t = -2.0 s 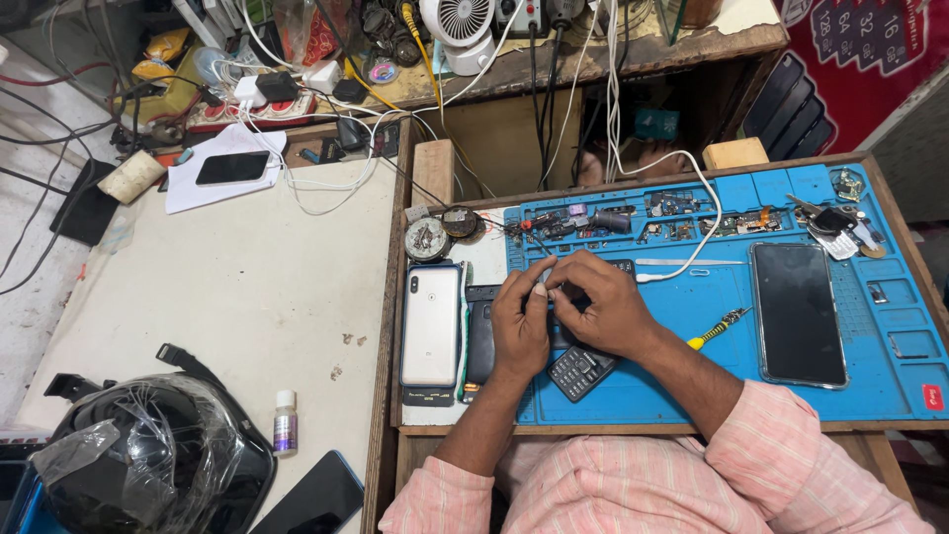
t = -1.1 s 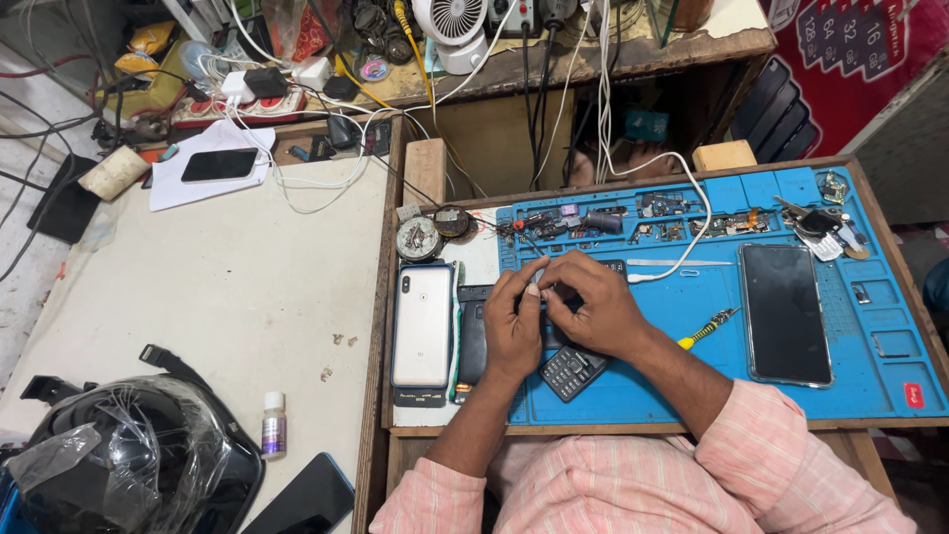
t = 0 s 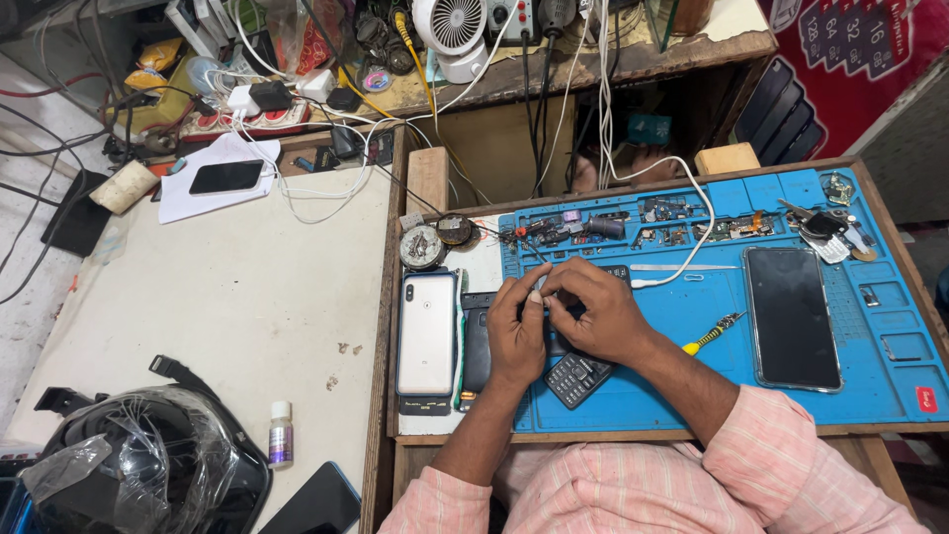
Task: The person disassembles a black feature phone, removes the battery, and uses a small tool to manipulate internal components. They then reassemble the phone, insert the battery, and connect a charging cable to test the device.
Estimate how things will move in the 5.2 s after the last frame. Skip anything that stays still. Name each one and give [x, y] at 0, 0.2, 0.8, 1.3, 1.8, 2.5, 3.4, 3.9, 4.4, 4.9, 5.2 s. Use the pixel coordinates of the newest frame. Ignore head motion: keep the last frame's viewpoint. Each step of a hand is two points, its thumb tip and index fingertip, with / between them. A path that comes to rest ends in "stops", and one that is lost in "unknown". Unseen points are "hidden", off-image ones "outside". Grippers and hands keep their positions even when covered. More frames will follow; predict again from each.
thin black test lead wire: [534, 249] [534, 249] [532, 250] [531, 250] [532, 252] [533, 252] [527, 253] [526, 255] [521, 258] stops

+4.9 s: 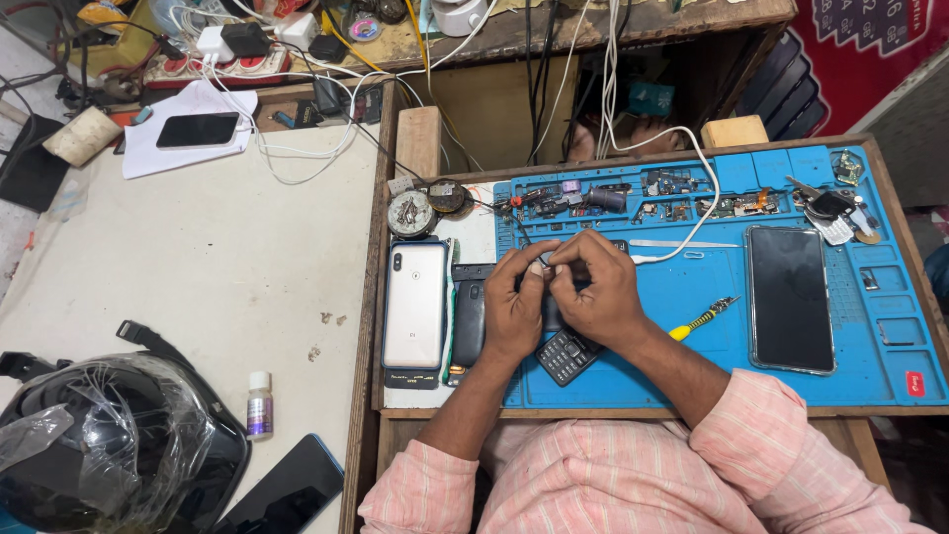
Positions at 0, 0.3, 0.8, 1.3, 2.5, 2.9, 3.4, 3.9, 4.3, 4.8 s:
black feature phone: [572, 350] [572, 350] [572, 350] [572, 350] [572, 350] [592, 328] [584, 303] [574, 294] [584, 298] [594, 307]
phone battery: [550, 266] [549, 266] [546, 263] [551, 264] [627, 270] [703, 292] [707, 305] [604, 328] [605, 314] [604, 324]
thin black test lead wire: [522, 230] [522, 229] [522, 228] [530, 232] [540, 240] stops
left hand: [538, 262]/[554, 244] [536, 261]/[553, 244] [546, 268]/[547, 237] [512, 261]/[521, 224] [562, 285]/[537, 233] [611, 362]/[595, 291] [590, 311]/[599, 270] [516, 278]/[586, 263] [517, 297]/[568, 245] [530, 311]/[582, 253]
right hand: [559, 267]/[556, 261] [560, 266]/[558, 260] [563, 262]/[558, 254] [573, 245]/[571, 232] [637, 268]/[636, 259] [690, 300]/[701, 280] [690, 315]/[693, 297] [615, 351]/[611, 306] [620, 334]/[616, 312] [603, 367]/[603, 317]

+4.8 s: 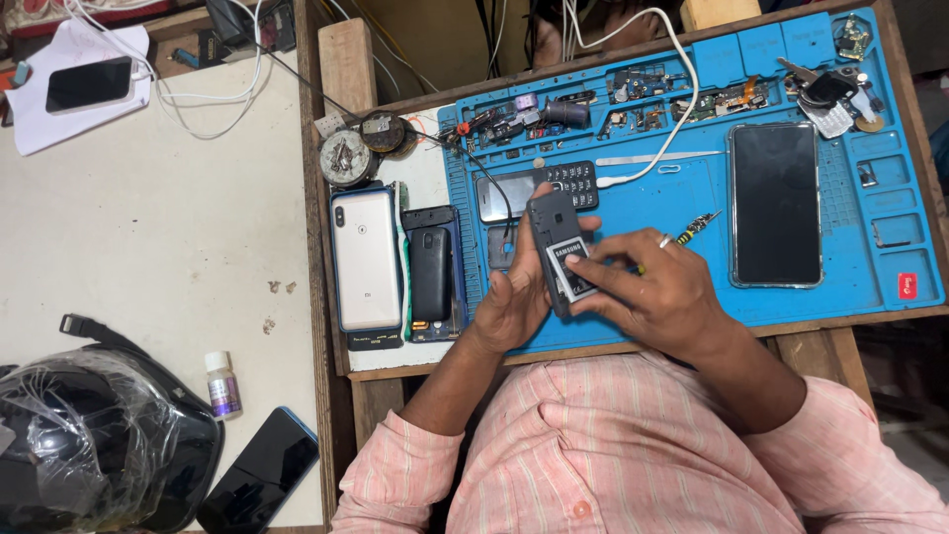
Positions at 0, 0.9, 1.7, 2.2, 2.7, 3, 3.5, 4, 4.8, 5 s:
black feature phone: [560, 249] [560, 250] [582, 238] stops
left hand: [483, 274]/[542, 185] [544, 313]/[526, 187] [582, 258]/[580, 240] [585, 265]/[583, 241] stops
right hand: [575, 314]/[571, 261] [575, 308]/[587, 258] [612, 256]/[614, 245] [607, 260]/[615, 256] stops

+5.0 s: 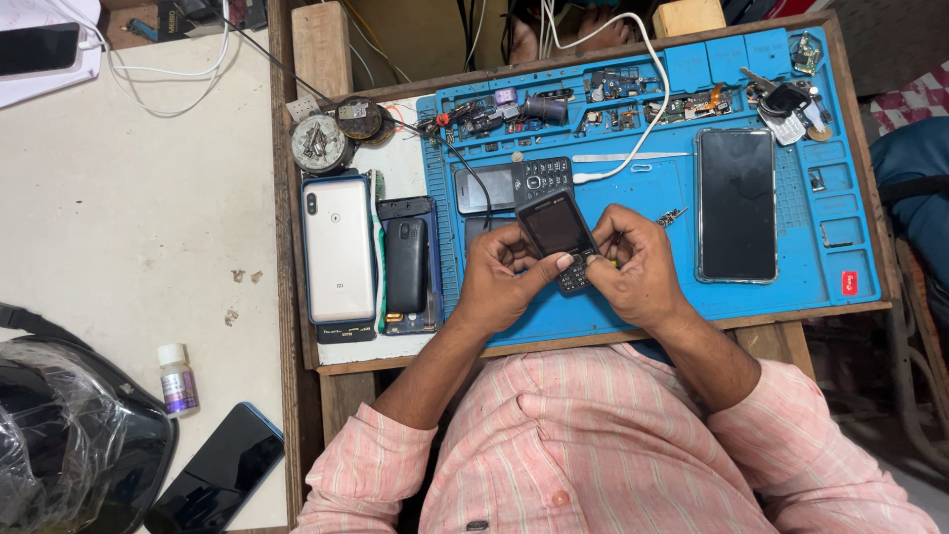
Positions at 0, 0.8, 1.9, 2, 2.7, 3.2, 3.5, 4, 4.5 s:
black feature phone: [562, 240] [538, 216] [502, 204] [507, 207] [531, 247] [548, 254] [551, 258] [537, 256] [501, 230]
white charging cable: [664, 86] [664, 86] [681, 85] [686, 88] [661, 110] [664, 111] [669, 111] [671, 111] [682, 102]
left hand: [565, 262]/[564, 238] [540, 234]/[526, 192] [491, 208]/[470, 164] [494, 209]/[467, 164] [533, 237]/[524, 173] [572, 274]/[550, 181] [580, 281]/[559, 184] [556, 264]/[547, 180] [528, 245]/[500, 176]
right hand: [590, 258]/[599, 256] [609, 204]/[614, 186] [589, 189]/[594, 172] [602, 174]/[610, 158] [596, 243]/[602, 226] [589, 245]/[602, 227] [590, 244]/[602, 228] [609, 232]/[627, 217] [609, 194]/[616, 180]

